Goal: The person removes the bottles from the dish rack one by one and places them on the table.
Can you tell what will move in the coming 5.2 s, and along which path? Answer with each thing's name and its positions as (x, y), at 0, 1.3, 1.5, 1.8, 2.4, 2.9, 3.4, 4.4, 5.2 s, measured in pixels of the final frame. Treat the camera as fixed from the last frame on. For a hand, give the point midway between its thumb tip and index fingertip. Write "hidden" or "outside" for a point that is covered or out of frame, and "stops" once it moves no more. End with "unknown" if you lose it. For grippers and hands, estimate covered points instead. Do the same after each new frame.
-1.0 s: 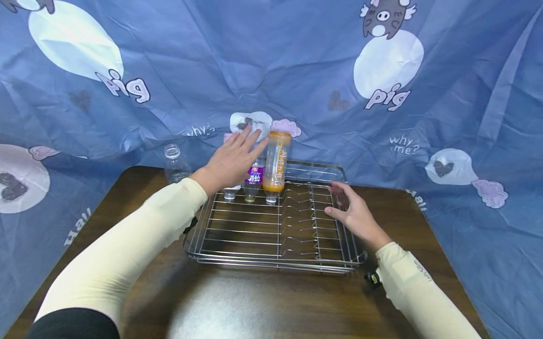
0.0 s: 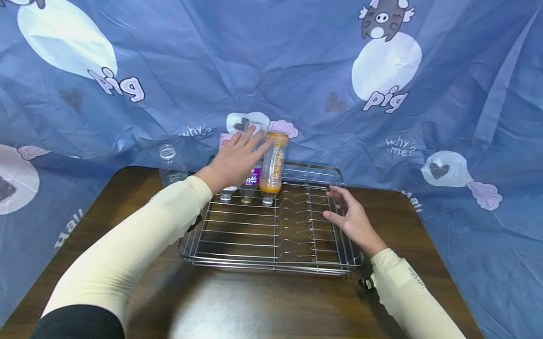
left hand: (259, 155) (267, 162) (268, 163) (272, 166) (274, 171) (275, 171) (273, 172) stops

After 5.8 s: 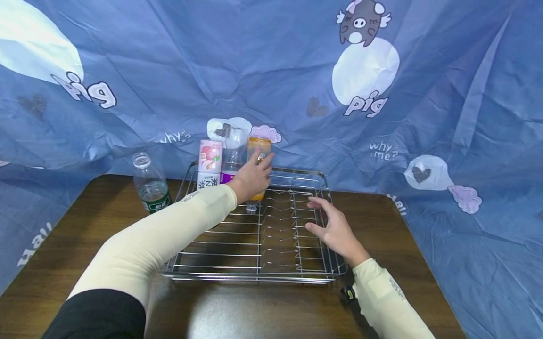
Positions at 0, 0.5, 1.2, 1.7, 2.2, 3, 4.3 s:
clear plastic bottle with orange label: (256, 171) (256, 171) (256, 172) (256, 171) (258, 170) (256, 175) (245, 186)
left hand: (263, 182) (263, 184) (261, 182) (263, 181) (261, 180) (258, 179) (251, 186)

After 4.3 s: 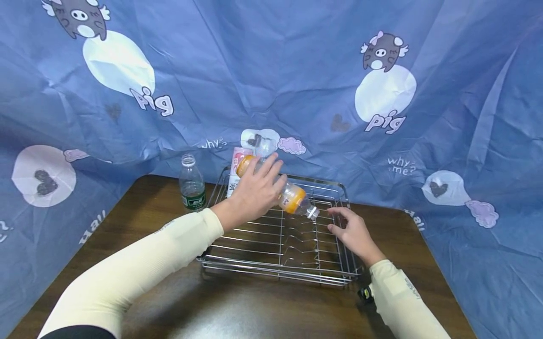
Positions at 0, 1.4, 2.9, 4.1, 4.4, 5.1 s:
clear plastic bottle with orange label: (275, 186) (298, 196) (307, 202) (306, 206) (306, 206) (319, 204)
left hand: (279, 188) (293, 199) (302, 204) (301, 209) (299, 208) (289, 209)
right hand: (323, 215) (312, 211) (301, 212) (302, 210) (305, 210) (315, 208)

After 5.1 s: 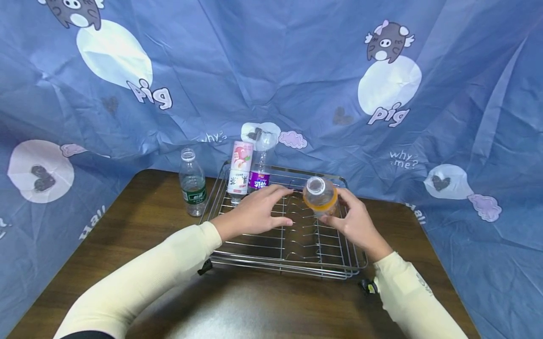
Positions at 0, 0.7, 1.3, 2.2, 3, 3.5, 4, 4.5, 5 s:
clear plastic bottle with orange label: (321, 200) (339, 195) (344, 196) (354, 189) (364, 188) (371, 189) (377, 190) (383, 191) (385, 195)
left hand: (290, 204) (277, 200) (266, 200) (257, 204) (253, 207) stops
right hand: (317, 203) (331, 199) (335, 200) (345, 195) (353, 194) (359, 195) (364, 196) (368, 197) (371, 200)

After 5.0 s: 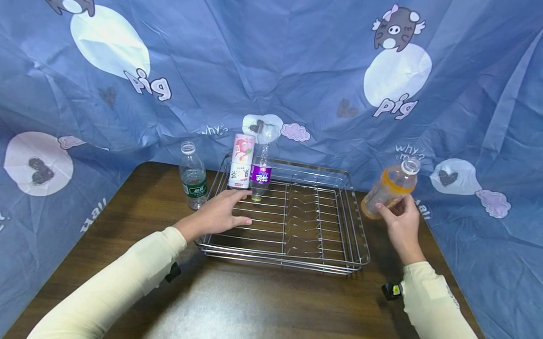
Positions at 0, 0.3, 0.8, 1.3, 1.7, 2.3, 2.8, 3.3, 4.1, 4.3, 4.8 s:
clear plastic bottle with orange label: (389, 190) (389, 193) (387, 200) (384, 204) (382, 206) (377, 210) stops
right hand: (375, 196) (374, 198) (373, 204) (371, 208) (368, 211) (365, 214) stops

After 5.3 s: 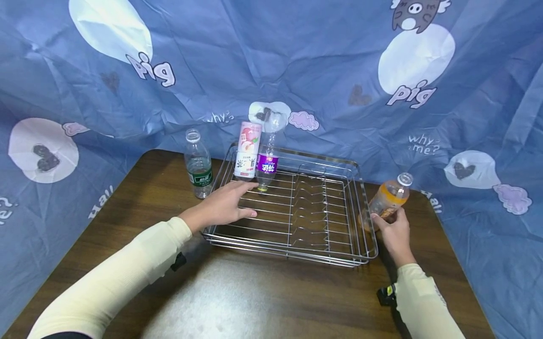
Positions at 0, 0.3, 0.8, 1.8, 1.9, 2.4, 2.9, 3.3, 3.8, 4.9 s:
right hand: (372, 208) (372, 208) (380, 203) (393, 194) (394, 193) (395, 187) (400, 181) (400, 178) (394, 174) (373, 168)

